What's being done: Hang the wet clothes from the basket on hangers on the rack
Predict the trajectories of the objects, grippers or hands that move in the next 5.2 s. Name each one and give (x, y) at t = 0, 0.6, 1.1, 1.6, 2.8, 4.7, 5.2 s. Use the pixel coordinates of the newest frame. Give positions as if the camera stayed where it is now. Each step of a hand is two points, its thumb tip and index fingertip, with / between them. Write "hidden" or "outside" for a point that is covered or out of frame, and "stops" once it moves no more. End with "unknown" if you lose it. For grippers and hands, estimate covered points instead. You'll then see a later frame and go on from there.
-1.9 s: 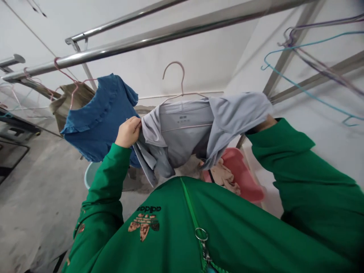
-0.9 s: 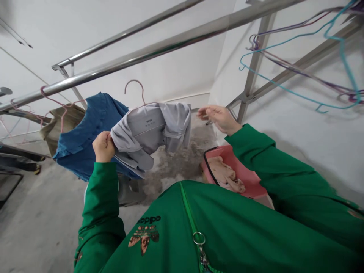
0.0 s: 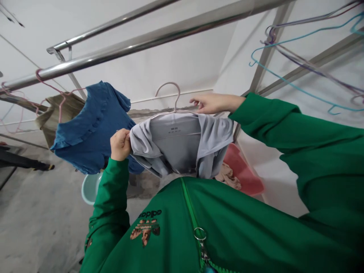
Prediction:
light grey shirt: (181, 143) (181, 146) (176, 145) (186, 141) (191, 132) (182, 137) (179, 128)
pale pink wire hanger: (175, 111) (184, 115) (191, 117) (199, 106) (193, 93) (177, 99) (184, 93)
left hand: (129, 133)/(131, 138) (149, 134)/(144, 145) (137, 125)/(129, 129) (135, 130)/(128, 118) (183, 121)/(181, 126) (183, 133)/(185, 130) (173, 143)/(185, 133)
right hand: (193, 113)/(189, 105) (176, 117)/(181, 122) (183, 122)/(183, 124) (195, 107)/(194, 111) (186, 88)/(191, 87) (173, 95)/(176, 95) (182, 85)/(185, 89)

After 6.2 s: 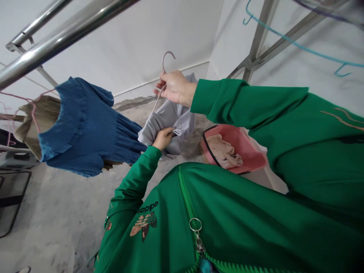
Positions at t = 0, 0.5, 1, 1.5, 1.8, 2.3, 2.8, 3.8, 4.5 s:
light grey shirt: (169, 120) (167, 121) (176, 125) (174, 128) (176, 129) (176, 128) (166, 128) (145, 123) (148, 122)
pale pink wire hanger: (164, 80) (163, 81) (164, 89) (157, 91) (156, 96) (159, 91) (151, 93) (130, 83) (126, 87)
left hand: (173, 132)/(177, 132) (170, 135)/(169, 134) (203, 150)/(190, 154) (202, 141)/(203, 143) (219, 139)/(215, 136) (129, 116)/(130, 107) (132, 107)/(135, 112) (110, 111)/(114, 115) (107, 113)/(111, 118)
right hand: (157, 74)/(162, 76) (156, 75)/(160, 77) (159, 84)/(160, 85) (152, 86)/(155, 88) (150, 92)/(153, 94) (146, 94)/(152, 97) (144, 96)/(144, 91) (167, 84)/(170, 88) (200, 74)/(205, 76)

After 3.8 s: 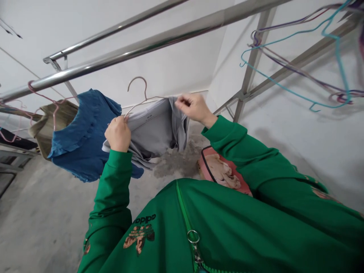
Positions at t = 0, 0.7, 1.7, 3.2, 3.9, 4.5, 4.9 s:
light grey shirt: (154, 133) (155, 133) (160, 132) (169, 124) (167, 125) (158, 124) (155, 127)
pale pink wire hanger: (146, 99) (142, 102) (151, 98) (166, 76) (162, 81) (151, 87) (150, 93)
left hand: (125, 119)/(126, 123) (122, 120)/(124, 125) (129, 115)/(127, 115) (137, 125)/(131, 131) (133, 119)/(133, 113) (126, 124)/(126, 122) (126, 129)/(124, 130)
right hand: (176, 104)/(178, 107) (203, 100)/(207, 102) (184, 104)/(183, 105) (200, 91)/(206, 94) (198, 90)/(200, 94) (208, 93)/(212, 97) unknown

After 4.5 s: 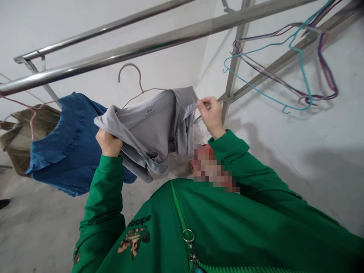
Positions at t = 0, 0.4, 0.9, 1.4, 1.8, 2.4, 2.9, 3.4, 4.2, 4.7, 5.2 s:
light grey shirt: (151, 129) (148, 131) (152, 129) (156, 134) (149, 135) (151, 136) (153, 135) (165, 140) (180, 141) (178, 129) (158, 137)
pale pink wire hanger: (142, 92) (141, 97) (132, 94) (149, 102) (150, 104) (149, 107) (157, 111) (167, 115) (183, 102) (175, 86) hidden
left hand: (117, 131)/(117, 129) (117, 135)/(115, 136) (119, 133)/(115, 128) (123, 133)/(121, 133) (124, 133)/(122, 134) (121, 136)/(120, 136) unknown

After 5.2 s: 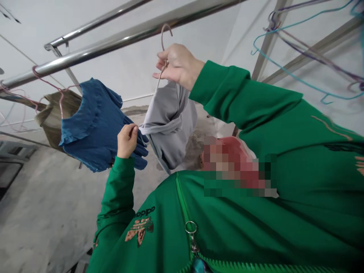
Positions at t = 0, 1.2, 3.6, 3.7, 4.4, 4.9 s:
light grey shirt: (169, 125) (122, 133) (118, 115) stops
cream white garment: hidden hidden hidden (255, 156) (208, 126) (152, 168)
left hand: (137, 128)/(140, 128) (115, 157)/(119, 157) (209, 175)/(209, 176) (212, 172)/(212, 173) (179, 96)/(180, 98) (168, 115)/(162, 110)

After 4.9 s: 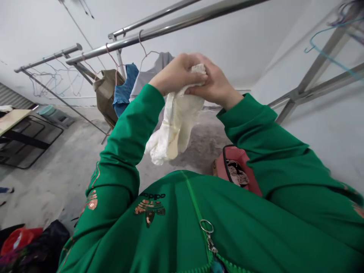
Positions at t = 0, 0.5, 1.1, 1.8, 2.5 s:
cream white garment: (177, 121) (180, 121) (191, 147) (184, 150) (184, 147)
turquoise wire hanger: (338, 53) (338, 53) (338, 53) outside (272, 120)
left hand: (204, 78)/(198, 76) (136, 135)/(136, 136) (169, 133)/(169, 137) (170, 137)/(169, 138) (182, 126)/(179, 130)
right hand: (182, 91)/(188, 61) (185, 74)/(192, 72) (263, 94)/(261, 90) outside (286, 109)/(281, 106)

